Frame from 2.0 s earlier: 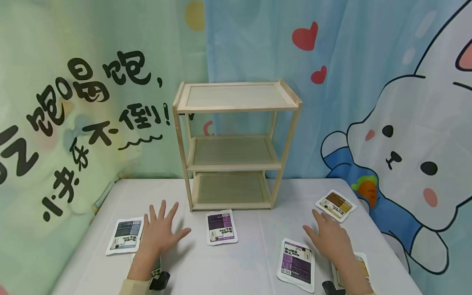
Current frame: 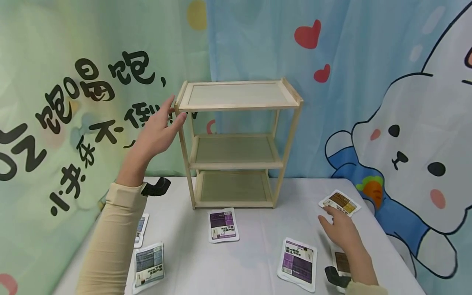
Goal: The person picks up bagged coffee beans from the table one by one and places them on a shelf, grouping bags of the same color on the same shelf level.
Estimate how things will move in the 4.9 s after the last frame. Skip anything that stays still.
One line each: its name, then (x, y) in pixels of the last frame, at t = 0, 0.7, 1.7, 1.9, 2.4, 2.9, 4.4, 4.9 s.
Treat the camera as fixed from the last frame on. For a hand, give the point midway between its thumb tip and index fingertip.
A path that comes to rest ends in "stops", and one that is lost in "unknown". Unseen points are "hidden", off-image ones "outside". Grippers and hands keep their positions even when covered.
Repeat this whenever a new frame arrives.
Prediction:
yellow-brown coffee bean bag: (340, 205) (340, 205) (338, 205) (340, 205) (338, 203) (336, 195) (335, 138) (332, 118)
right hand: (331, 208) (331, 203) (349, 200) (350, 203) (349, 201) (345, 192) (344, 138) (339, 120)

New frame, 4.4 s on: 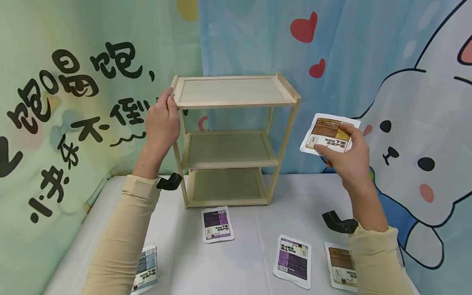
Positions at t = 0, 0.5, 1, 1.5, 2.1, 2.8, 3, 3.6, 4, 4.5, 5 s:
yellow-brown coffee bean bag: (330, 135) (329, 115) (299, 88) (260, 71) (219, 70) (197, 83) (195, 88) (196, 88) (200, 92) stops
right hand: (339, 135) (336, 117) (309, 91) (271, 76) (232, 75) (215, 83) (212, 87) (215, 86) (226, 91) (256, 111) (297, 152)

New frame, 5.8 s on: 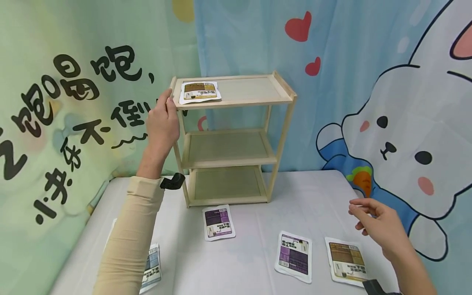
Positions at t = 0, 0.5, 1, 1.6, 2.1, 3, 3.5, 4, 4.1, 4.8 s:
yellow-brown coffee bean bag: (347, 262) (347, 262) (347, 262) (347, 259) (340, 245) (312, 188) (294, 164) (284, 130) (282, 119) (263, 83)
right hand: (357, 200) (363, 220) (361, 238) (355, 245) (344, 228) (317, 177) (301, 153) (293, 119) (291, 109) (274, 77)

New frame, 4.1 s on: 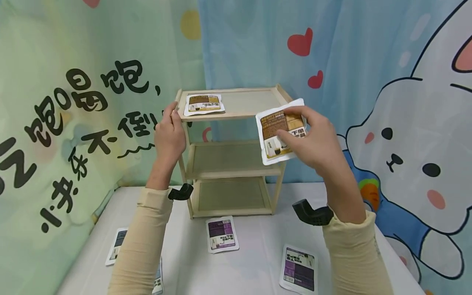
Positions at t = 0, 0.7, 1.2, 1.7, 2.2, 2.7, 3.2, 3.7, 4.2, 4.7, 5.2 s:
yellow-brown coffee bean bag: (282, 132) (264, 96) (259, 93) (256, 97) (255, 100) stops
right hand: (292, 122) (276, 90) (270, 88) (268, 90) (268, 89) (271, 89) (279, 87) (289, 91) (306, 129) (314, 178) (319, 220)

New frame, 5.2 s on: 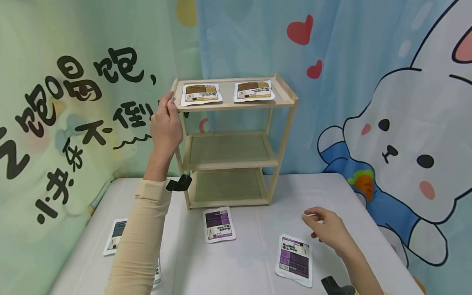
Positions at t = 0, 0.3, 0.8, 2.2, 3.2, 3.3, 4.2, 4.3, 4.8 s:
purple coffee bean bag: (294, 260) (294, 260) (294, 260) (276, 235) (247, 190) (243, 188) (217, 157) (215, 153) (206, 144)
right hand: (315, 210) (317, 222) (321, 241) (289, 225) (262, 184) (259, 182) (234, 151) (232, 148) (224, 139)

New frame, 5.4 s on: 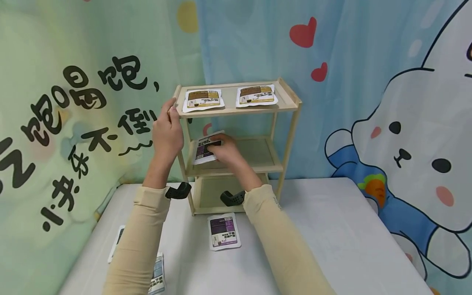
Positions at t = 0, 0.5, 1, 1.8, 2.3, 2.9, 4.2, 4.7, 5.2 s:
right hand: (226, 143) (225, 147) (223, 146) (225, 147) (237, 151) (247, 180) (250, 226) (243, 227) (235, 229)

